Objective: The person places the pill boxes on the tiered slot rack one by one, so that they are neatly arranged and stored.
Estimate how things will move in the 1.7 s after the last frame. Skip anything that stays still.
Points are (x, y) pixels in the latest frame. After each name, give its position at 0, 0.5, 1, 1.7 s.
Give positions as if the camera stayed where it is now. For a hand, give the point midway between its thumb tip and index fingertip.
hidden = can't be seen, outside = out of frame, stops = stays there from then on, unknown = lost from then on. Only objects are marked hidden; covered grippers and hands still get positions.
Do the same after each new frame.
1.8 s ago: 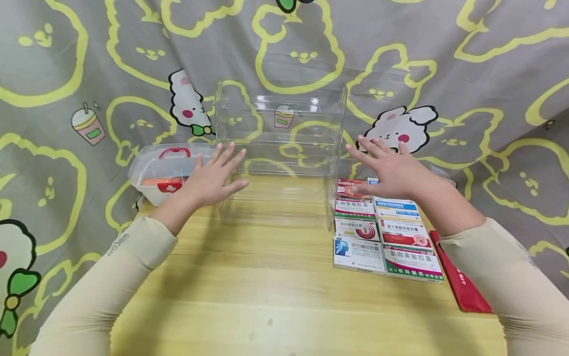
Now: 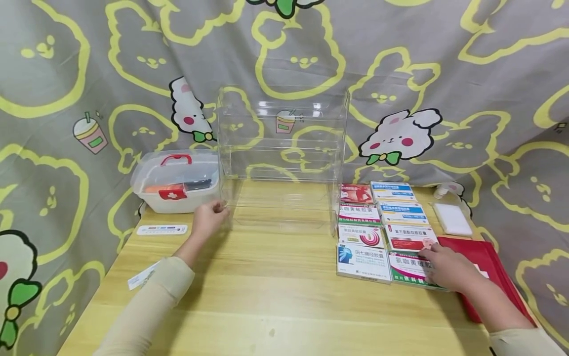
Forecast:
white pill box with magenta and green stripes: (416, 271) (419, 275) (423, 254) (376, 182)
right hand: (425, 273) (428, 274) (441, 251) (411, 173)

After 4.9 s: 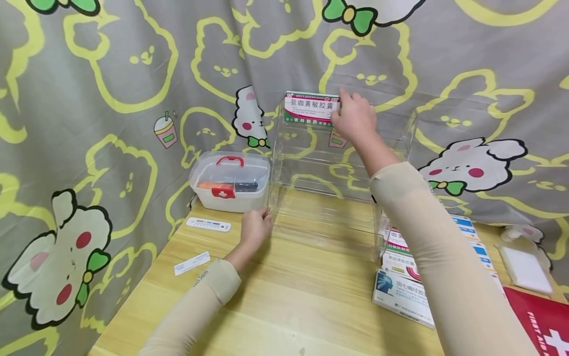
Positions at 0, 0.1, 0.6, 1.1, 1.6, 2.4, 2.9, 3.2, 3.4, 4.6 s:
white pill box with blue head picture: (403, 298) (403, 298) (403, 298) (403, 298) (403, 298) (408, 296) (418, 297) (417, 274) (420, 252) (402, 123)
right hand: (340, 95) (341, 94) (379, 107) (424, 233) (419, 286) (425, 301) (442, 299) (444, 274) (453, 255) (436, 118)

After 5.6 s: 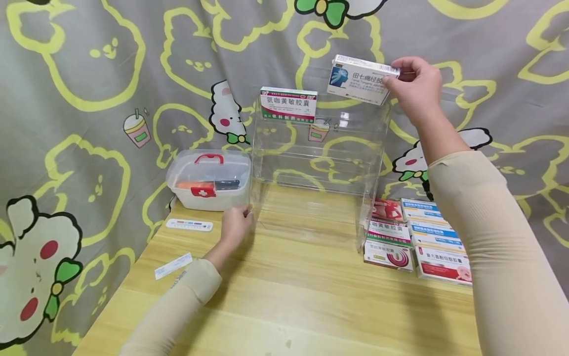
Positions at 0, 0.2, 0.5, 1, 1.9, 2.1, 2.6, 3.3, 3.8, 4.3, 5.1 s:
white pill box with blue head picture: (362, 80) (360, 87) (357, 101) (356, 105) (353, 109) stops
white pill box with red band: (445, 266) (445, 266) (445, 266) (445, 266) (445, 266) (445, 266) (445, 266) (445, 266) (455, 269) (455, 276) (466, 253)
right hand: (390, 71) (386, 76) (381, 88) (382, 85) (394, 83) (422, 88) (454, 162) (448, 259) (451, 267) (452, 274) (474, 252)

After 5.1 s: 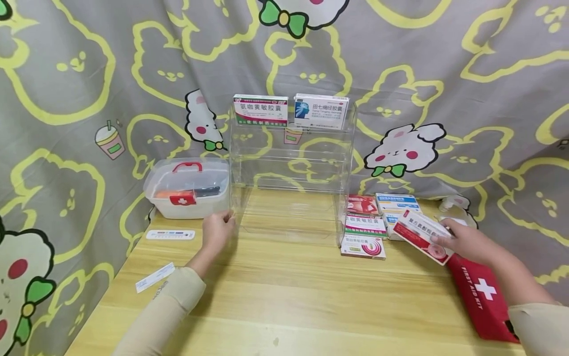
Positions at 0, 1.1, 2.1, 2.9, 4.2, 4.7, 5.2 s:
white pill box with red band: (425, 236) (358, 149) (275, 129) (260, 134) (261, 140) stops
right hand: (436, 236) (390, 145) (297, 122) (284, 124) (285, 125) (312, 133) (367, 153)

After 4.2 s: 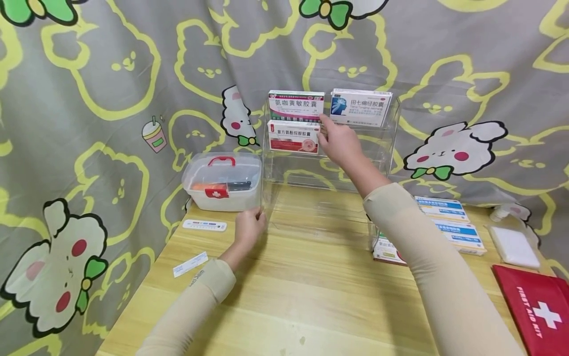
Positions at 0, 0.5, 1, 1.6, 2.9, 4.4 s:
white pill box with pink swirl: (388, 252) (388, 252) (388, 252) (388, 252) (416, 258) (373, 127)
right hand: (320, 122) (350, 130) (410, 153) (420, 236) (439, 252) (403, 122)

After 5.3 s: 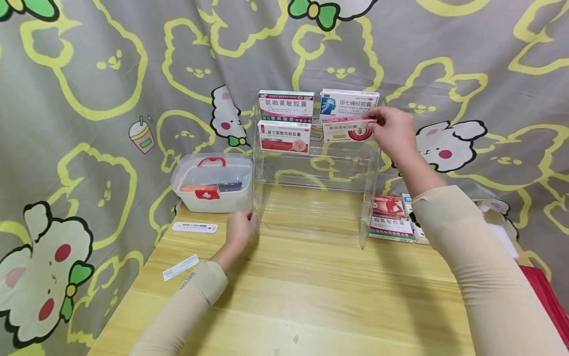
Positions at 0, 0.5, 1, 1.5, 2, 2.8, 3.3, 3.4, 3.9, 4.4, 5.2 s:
white pill box with pink swirl: (349, 131) (345, 138) (341, 141) stops
white pill box with blue and yellow stripes: (419, 231) (419, 231) (419, 231) (419, 231) (419, 231) (419, 231) (419, 231) (454, 234) (448, 234) (451, 236) (460, 242)
right hand: (371, 117) (366, 122) (369, 131) (368, 133) (406, 121) (462, 177) (450, 220) (448, 228) (450, 234) (453, 236) (471, 240)

